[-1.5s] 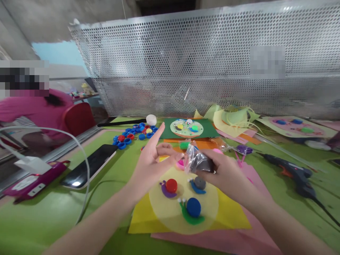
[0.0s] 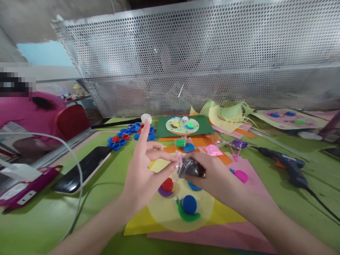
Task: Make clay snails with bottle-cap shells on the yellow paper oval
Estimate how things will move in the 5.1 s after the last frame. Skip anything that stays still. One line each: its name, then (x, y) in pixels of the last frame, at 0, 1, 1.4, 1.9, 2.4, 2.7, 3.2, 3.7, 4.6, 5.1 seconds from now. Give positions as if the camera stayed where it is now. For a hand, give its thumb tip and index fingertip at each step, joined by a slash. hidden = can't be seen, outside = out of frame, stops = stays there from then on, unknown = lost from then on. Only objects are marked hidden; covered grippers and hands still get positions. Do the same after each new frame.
plastic bag of black clay: (191, 168) (210, 161) (217, 159) stops
left hand: (177, 158)/(146, 121) (183, 158)/(177, 141) (190, 166)/(179, 147) (190, 168)/(177, 145) (191, 166)/(174, 144) (190, 166)/(175, 145) (191, 166)/(174, 144) (192, 172)/(173, 145) (192, 166)/(179, 147) (192, 166)/(185, 152)
right hand: (188, 175)/(182, 168) (196, 175)/(193, 157) (195, 176)/(191, 176) (198, 174)/(191, 174) (198, 174)/(193, 177) (196, 175)/(192, 177) (200, 176)/(196, 177) (201, 177)/(196, 180) (198, 177)/(194, 173) (203, 178)/(190, 174)

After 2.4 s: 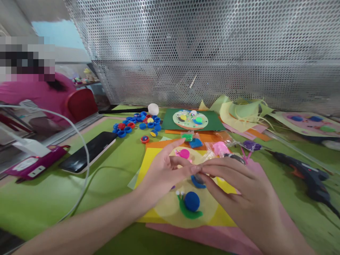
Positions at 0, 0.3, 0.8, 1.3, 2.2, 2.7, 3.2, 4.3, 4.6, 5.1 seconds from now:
left hand: (199, 163)/(181, 137) (199, 163)/(182, 138) (200, 163)/(181, 137) (200, 170)/(180, 138) (201, 163)/(186, 141) (200, 163)/(193, 147) (203, 167)/(192, 148) (203, 171)/(189, 144) (195, 158)/(187, 143) (198, 164)/(188, 142)
right hand: (207, 172)/(201, 175) (204, 173)/(199, 175) (209, 175)/(204, 175) (210, 176)/(204, 179) (207, 176)/(203, 171) (212, 177)/(198, 171) (210, 174)/(204, 171) (210, 175)/(202, 178) (223, 157)/(219, 159) (211, 162)/(212, 165)

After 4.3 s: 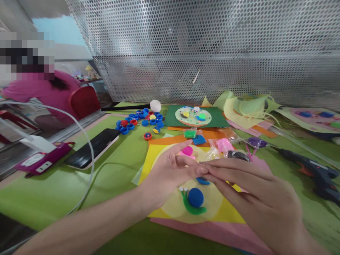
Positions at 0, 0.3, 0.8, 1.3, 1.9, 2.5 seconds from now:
left hand: (208, 167)/(193, 140) (200, 154)/(191, 139) (202, 160)/(192, 138) (198, 156)/(193, 137) (192, 165)/(199, 150) (192, 165)/(195, 144)
right hand: (215, 171)/(207, 175) (229, 153)/(224, 155) (216, 158)/(217, 161) (220, 152)/(215, 166) (218, 158)/(211, 160) (223, 173)/(217, 166)

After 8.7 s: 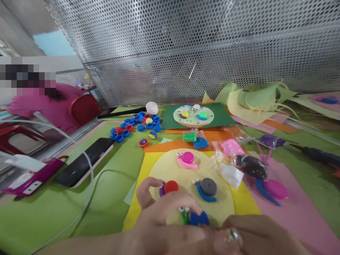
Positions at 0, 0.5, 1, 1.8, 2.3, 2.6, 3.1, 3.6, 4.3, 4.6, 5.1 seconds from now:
plastic bag of black clay: (252, 166) (252, 166) (252, 166) (252, 166) (252, 166) (252, 166) (252, 166) (252, 166) (247, 161) (244, 165) (241, 173)
left hand: (198, 230)/(218, 238) (182, 193)/(198, 169) (178, 203)/(204, 182) (173, 202)/(205, 187) (168, 202)/(203, 184) (166, 206)/(205, 188) (168, 212)/(203, 183) (164, 210)/(200, 180) (173, 171)/(183, 145) (198, 171)/(203, 154) (210, 166)/(206, 144)

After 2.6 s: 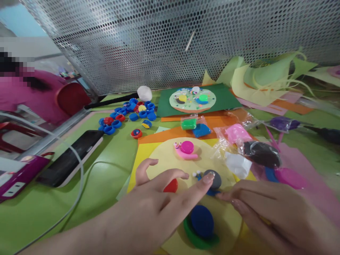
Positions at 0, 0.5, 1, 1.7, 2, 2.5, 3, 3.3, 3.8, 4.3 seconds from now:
plastic bag of black clay: (260, 154) (260, 154) (260, 154) (256, 149) (251, 154) (247, 162) (253, 158) (257, 156) (249, 156) (253, 189)
plastic bag of white clay: (238, 165) (238, 165) (238, 165) (238, 165) (238, 165) (238, 165) (235, 174) (215, 135) (195, 110) (195, 110)
left hand: (162, 206)/(208, 185) (164, 212)/(204, 179) (160, 209)/(202, 176) (169, 165)/(180, 135) (198, 166)/(204, 144) (212, 157)/(207, 131) (222, 156)/(220, 125) (197, 125)/(192, 116) (205, 149)/(204, 151) (220, 183)/(226, 182)
right hand: (240, 203)/(224, 209) (238, 204)/(228, 213) (246, 190)/(238, 197) (232, 166)/(234, 148) (231, 159)/(234, 140) (229, 159)/(225, 152) (247, 159)/(237, 159) (248, 149)/(242, 134) (241, 158)/(238, 143) (242, 188)/(237, 167)

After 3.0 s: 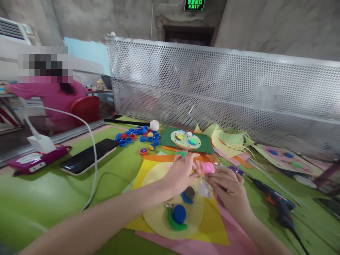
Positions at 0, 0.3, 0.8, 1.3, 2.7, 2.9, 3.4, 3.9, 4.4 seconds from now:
plastic bag of black clay: (216, 184) (218, 183) (214, 182) (210, 192) (213, 189) (214, 187) (212, 190) (211, 201) (213, 204)
plastic bag of white clay: (205, 188) (197, 163) (189, 146) stops
left hand: (199, 176)/(200, 158) (189, 155)/(187, 149) (191, 168)/(190, 171) (196, 186)/(198, 187) (192, 162)/(189, 155) (201, 178)/(196, 163) (206, 193)/(198, 198) (208, 196)/(197, 203) (205, 188)/(201, 179)
right hand: (210, 178)/(207, 181) (213, 176)/(212, 168) (210, 183)/(209, 173) (205, 193)/(204, 178) (206, 190)/(208, 177) (206, 189)/(210, 177) (216, 187)/(208, 184) (211, 186)/(209, 196) (210, 184)/(212, 194)

